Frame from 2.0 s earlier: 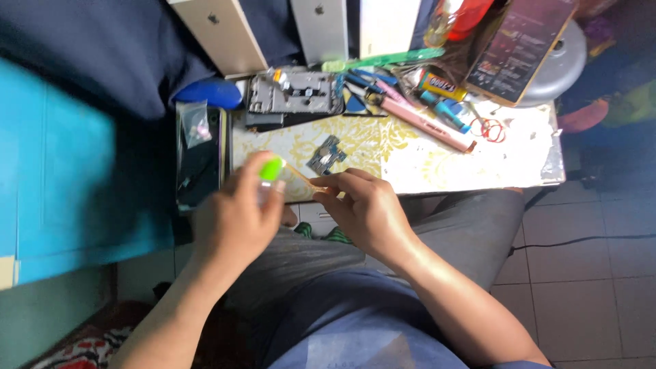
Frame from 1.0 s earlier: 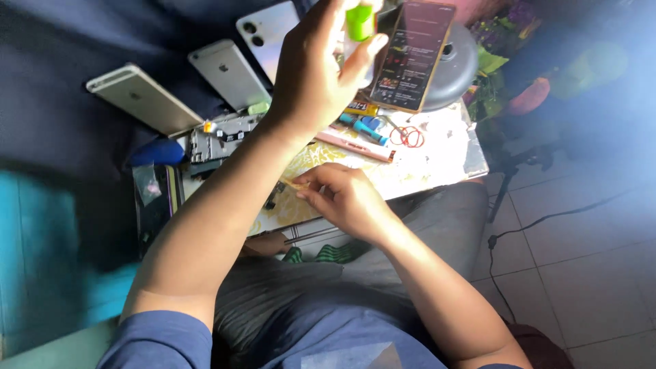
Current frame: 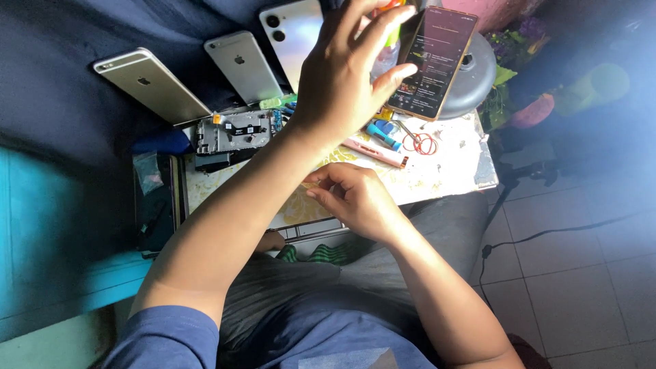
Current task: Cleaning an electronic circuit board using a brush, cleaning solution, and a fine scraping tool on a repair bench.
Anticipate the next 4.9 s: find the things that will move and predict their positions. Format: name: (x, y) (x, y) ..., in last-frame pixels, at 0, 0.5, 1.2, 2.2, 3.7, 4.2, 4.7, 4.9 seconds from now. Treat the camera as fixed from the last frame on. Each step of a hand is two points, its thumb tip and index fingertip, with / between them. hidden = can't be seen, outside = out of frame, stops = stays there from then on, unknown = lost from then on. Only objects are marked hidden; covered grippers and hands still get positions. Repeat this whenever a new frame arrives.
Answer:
orange toothbrush: (306, 186) (299, 182) (282, 188) (289, 213) (297, 192) (292, 189) (298, 200) (296, 199)
left hand: (409, 70)/(406, 9) (271, 242)/(254, 214) (282, 227)/(271, 202) (282, 226)/(270, 202) (275, 223)/(266, 210) (283, 226)/(268, 210) (276, 229)/(262, 212) (266, 219)/(264, 210)
right hand: (309, 193)/(311, 185) (322, 196)/(308, 176) (315, 208)/(297, 186) (327, 232)/(303, 213) (327, 216)/(310, 195) (324, 212)/(303, 188) (329, 219)/(314, 200) (323, 221)/(310, 199)

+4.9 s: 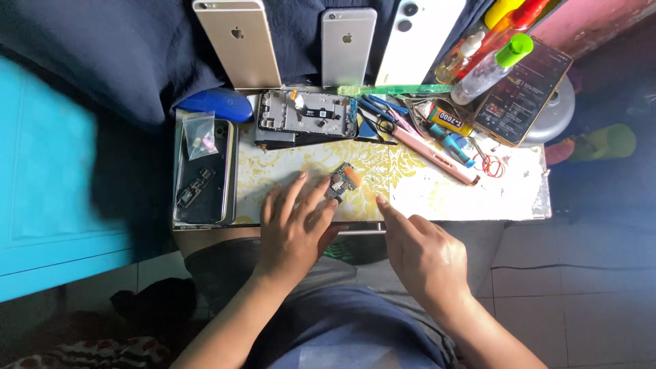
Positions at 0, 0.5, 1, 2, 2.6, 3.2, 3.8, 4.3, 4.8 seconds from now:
orange toothbrush: (378, 199) (388, 163) (372, 164) stops
small dropper bottle of yellowish liquid: (458, 58) (458, 58) (458, 58) (423, 134) (360, 153) (351, 152) (351, 151) (351, 160) (407, 140)
left hand: (332, 213)/(334, 203) (355, 227)/(331, 189) (350, 228)/(337, 188) stops
right hand: (389, 224)/(382, 200) (395, 179)/(413, 165) (448, 56)/(468, 21) (398, 149)/(426, 109) (354, 157)/(346, 140) (339, 159)/(341, 138) (344, 155)/(341, 133) (343, 165)/(342, 145) (397, 153)/(403, 134)

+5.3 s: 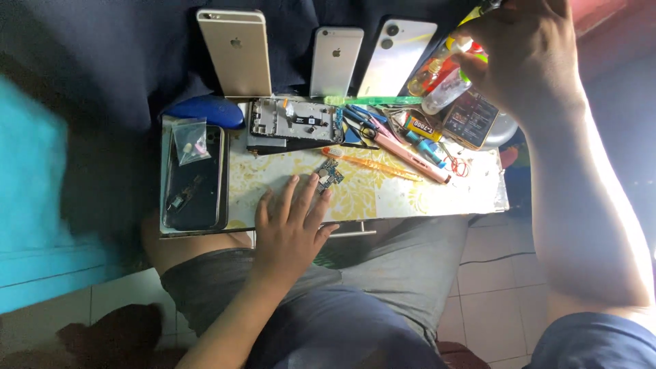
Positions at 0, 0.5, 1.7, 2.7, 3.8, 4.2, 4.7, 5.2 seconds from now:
small dropper bottle of yellowish liquid: (433, 71) (432, 72) (435, 96) (371, 268) hidden hidden (433, 94) (467, 126)
left hand: (338, 225)/(328, 191) (337, 226)/(328, 191) (349, 232)/(329, 188) (376, 275)/(380, 247) (364, 268)/(339, 276) (356, 237)/(355, 225) (351, 209)/(326, 179) (390, 192)/(393, 166)
right hand: (456, 54)/(463, 30) (449, 53)/(453, 34) (450, 83)/(449, 76) (388, 283)/(419, 249) (355, 257)/(389, 255) (337, 224)/(374, 220) (453, 95)/(444, 79) (480, 109)/(474, 122)

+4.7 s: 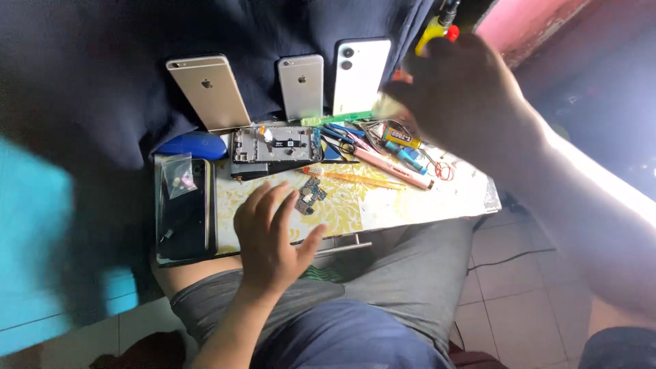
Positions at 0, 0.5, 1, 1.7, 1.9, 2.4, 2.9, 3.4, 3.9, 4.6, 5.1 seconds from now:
clear spray bottle with green cap: (434, 90) (434, 90) (434, 90) (434, 90) (434, 90) (434, 90) (434, 90) (434, 90) (434, 90) (396, 112) (399, 110)
small dropper bottle of yellowish liquid: (391, 105) (426, 131) (445, 227) (445, 229) (447, 231) (442, 231) (427, 159) (391, 94) (390, 95) (396, 83) (396, 83)
left hand: (324, 223)/(295, 197) (360, 203)/(359, 178) (392, 113)/(383, 105) (387, 103)/(384, 111) (390, 103)/(387, 112) (414, 76)/(413, 72) (369, 134)/(372, 126) (297, 232)/(295, 227) (289, 236)/(283, 227) (301, 232)/(288, 217) (311, 229)/(293, 209)
right hand: (410, 103)/(398, 89) (436, 114)/(432, 127) (448, 246)/(451, 222) (449, 245)/(449, 222) (451, 245)/(452, 224) (445, 242)/(447, 224) (441, 171)/(445, 154) (387, 68)/(400, 67) (402, 81)/(406, 74) (418, 95)/(456, 71) (393, 109)/(434, 90)

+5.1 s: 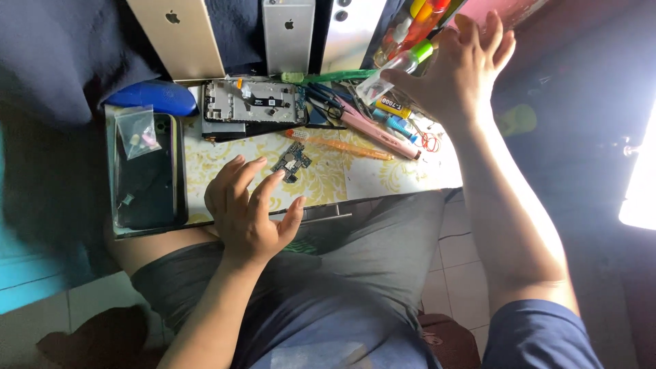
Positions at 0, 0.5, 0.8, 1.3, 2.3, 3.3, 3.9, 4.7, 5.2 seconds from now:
clear spray bottle with green cap: (394, 73) (386, 68) (419, 51) stops
orange toothbrush: (339, 147) (339, 147) (339, 147) (339, 147) (341, 188) (337, 200) (334, 199) (336, 187) (344, 185)
small dark circuit board: (291, 162) (291, 162) (291, 162) (292, 161) (291, 173) (289, 170) (290, 166) (292, 171) (294, 176)
left hand: (300, 197)/(279, 175) (302, 197)/(282, 175) (315, 204)/(290, 174) (328, 213)/(295, 170) (308, 204)/(294, 177) (297, 207)/(287, 178) (298, 208)/(287, 179) (303, 207)/(291, 179) (301, 208)/(290, 184)
right hand: (386, 72)/(429, 54) (385, 53)/(428, 32) (411, 43)/(454, 27) (400, 53)/(451, 27) (358, 196)/(343, 175) (341, 212)/(322, 192) (338, 211)/(323, 197) (334, 200)/(319, 182) (337, 201)/(321, 179)

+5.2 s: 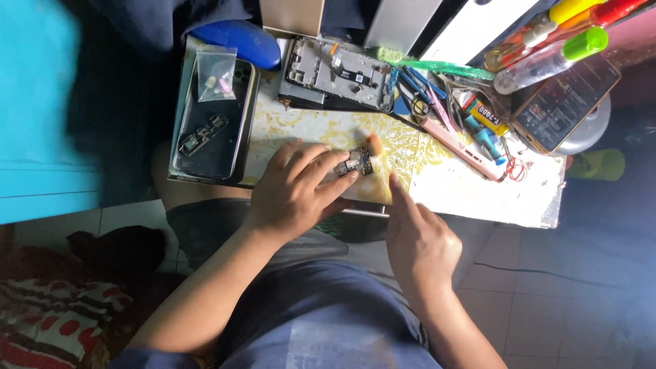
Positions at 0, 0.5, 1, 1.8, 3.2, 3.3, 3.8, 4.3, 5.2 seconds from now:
orange toothbrush: (393, 179) (385, 191) (378, 194) (391, 188) (391, 179) (376, 193) (378, 204) (380, 188) (396, 189)
left hand: (357, 201)/(354, 172) (358, 204)/(356, 171) (356, 203)/(355, 171) (347, 189)/(347, 176) (339, 182)/(345, 178) (345, 188)/(345, 178) (354, 199)/(344, 178) (352, 197)/(349, 175) (357, 199)/(348, 177)
right hand: (396, 204)/(388, 176) (395, 214)/(384, 189) (392, 211)/(382, 191) (399, 211)/(390, 191) (398, 207)/(389, 183) (393, 213)/(382, 190) (395, 221)/(383, 202) (393, 209)/(382, 185) (404, 215)/(393, 195)

